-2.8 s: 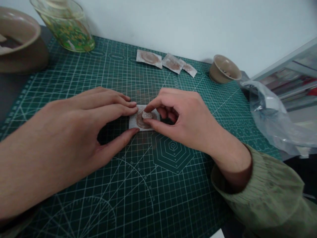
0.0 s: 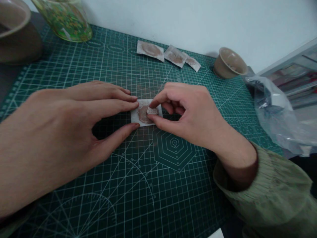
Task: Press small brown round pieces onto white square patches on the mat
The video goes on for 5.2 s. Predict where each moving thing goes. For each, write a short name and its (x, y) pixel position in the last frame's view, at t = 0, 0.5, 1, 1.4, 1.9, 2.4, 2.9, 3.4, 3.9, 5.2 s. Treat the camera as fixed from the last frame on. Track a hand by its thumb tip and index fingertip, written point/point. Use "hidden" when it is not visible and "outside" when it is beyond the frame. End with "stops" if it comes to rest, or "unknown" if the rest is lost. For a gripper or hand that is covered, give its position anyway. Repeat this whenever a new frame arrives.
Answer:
small brown round piece: (153, 112) (151, 110) (150, 109) (150, 109) (150, 109) (151, 109) (158, 90) (157, 92) (158, 93) (155, 103)
white sandpaper patch with brown stain: hidden hidden (146, 112) (146, 111) (146, 111) (146, 112) (136, 105) (138, 104) (144, 105) (147, 103)
right hand: (146, 113)/(149, 112) (146, 114)/(150, 112) (147, 112)/(150, 110) (147, 113)/(148, 110) (148, 112)/(148, 110) (147, 114)/(150, 110) (152, 96)/(157, 94) (151, 96)/(157, 95) (152, 98)/(157, 95) (151, 107)/(155, 105)

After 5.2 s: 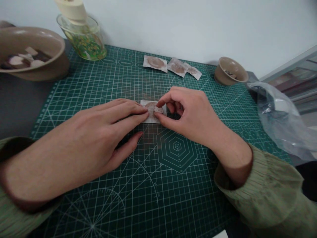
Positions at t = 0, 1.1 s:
left hand: (141, 135)/(156, 119) (137, 137)/(159, 112)

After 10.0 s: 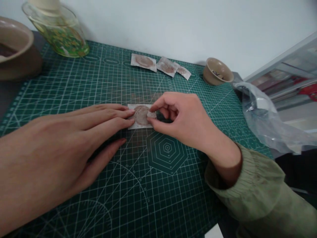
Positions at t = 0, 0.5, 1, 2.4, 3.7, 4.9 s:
small brown round piece: (152, 115) (139, 119) (146, 107) (134, 120) (146, 115) (144, 114)
white sandpaper patch with brown stain: hidden hidden (140, 116) (131, 105) (139, 117) (138, 118)
right hand: (143, 118)/(147, 117) (143, 121)/(144, 120) (128, 125)/(141, 109) (139, 143)/(135, 113) (145, 119)/(142, 115) (142, 117)/(143, 115)

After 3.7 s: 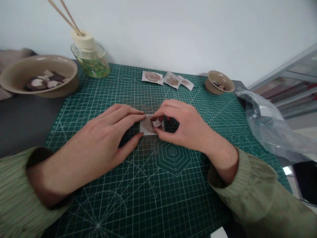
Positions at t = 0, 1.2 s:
left hand: (141, 134)/(148, 119) (142, 138)/(155, 126)

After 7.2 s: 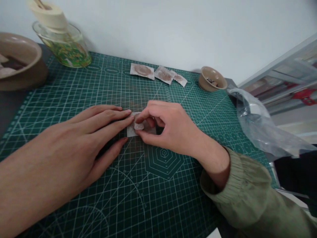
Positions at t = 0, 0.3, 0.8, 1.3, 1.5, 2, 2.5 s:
small brown round piece: (139, 126) (141, 121) (142, 118) (134, 129) stops
white sandpaper patch with brown stain: (140, 124) (140, 125) (140, 124) (130, 114) stops
left hand: (127, 141)/(140, 116) (127, 141)/(144, 114) (128, 141)/(144, 122) (130, 133)/(132, 123) (126, 132)/(129, 124) (125, 131)/(127, 124) (121, 132)/(125, 126)
right hand: (142, 128)/(142, 127) (142, 126)/(144, 125) (132, 131)/(139, 120) (136, 154)/(136, 123) (135, 153)/(135, 121) (127, 156)/(135, 123) (129, 154)/(137, 125)

